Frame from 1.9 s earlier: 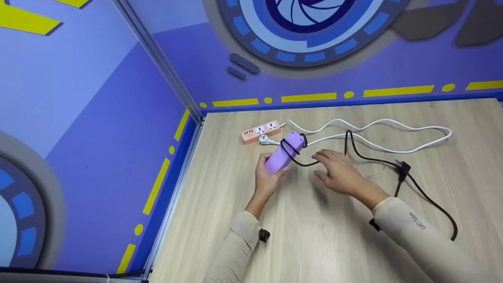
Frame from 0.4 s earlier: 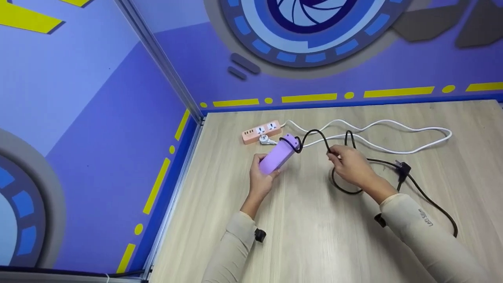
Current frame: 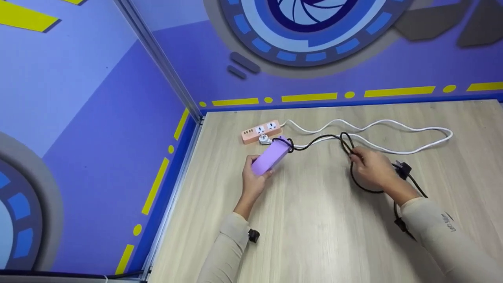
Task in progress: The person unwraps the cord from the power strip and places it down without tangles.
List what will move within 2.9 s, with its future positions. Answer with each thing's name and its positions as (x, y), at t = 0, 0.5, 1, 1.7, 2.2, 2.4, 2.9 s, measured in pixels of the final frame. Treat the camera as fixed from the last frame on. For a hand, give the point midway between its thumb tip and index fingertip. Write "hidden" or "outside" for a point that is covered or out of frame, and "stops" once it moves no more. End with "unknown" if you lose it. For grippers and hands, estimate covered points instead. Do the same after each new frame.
purple power strip with black cord: (271, 156) (265, 155) (265, 156) (284, 156) (287, 158) (284, 158) (266, 154)
left hand: (270, 167) (264, 164) (265, 166) (283, 167) (286, 170) (283, 169) (265, 167)
right hand: (353, 159) (358, 163) (349, 166) (314, 160) (312, 167) (319, 160) (366, 127)

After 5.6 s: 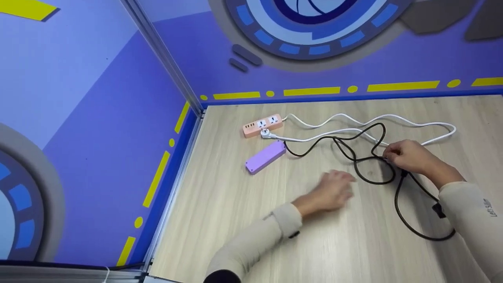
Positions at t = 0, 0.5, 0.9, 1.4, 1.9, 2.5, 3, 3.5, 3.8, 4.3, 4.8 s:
purple power strip with black cord: (266, 157) (265, 157) (265, 157) (266, 157) (278, 154) (278, 153) (278, 153) (275, 151) (260, 152) (243, 153) (241, 154)
left hand: (354, 191) (394, 214) (389, 217) (370, 222) (332, 211) (316, 184) (295, 177) (290, 163) (275, 162) (258, 164) (255, 165)
right hand: (388, 159) (385, 164) (384, 161) (398, 156) (409, 153) (402, 164) (403, 167) (408, 167) (422, 168) (434, 169) (462, 170)

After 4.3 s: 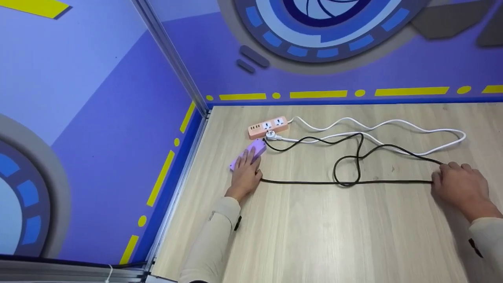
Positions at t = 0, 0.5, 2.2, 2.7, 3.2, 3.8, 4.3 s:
purple power strip with black cord: (248, 155) (246, 155) hidden (225, 152) stops
right hand: (442, 176) (471, 178) unknown

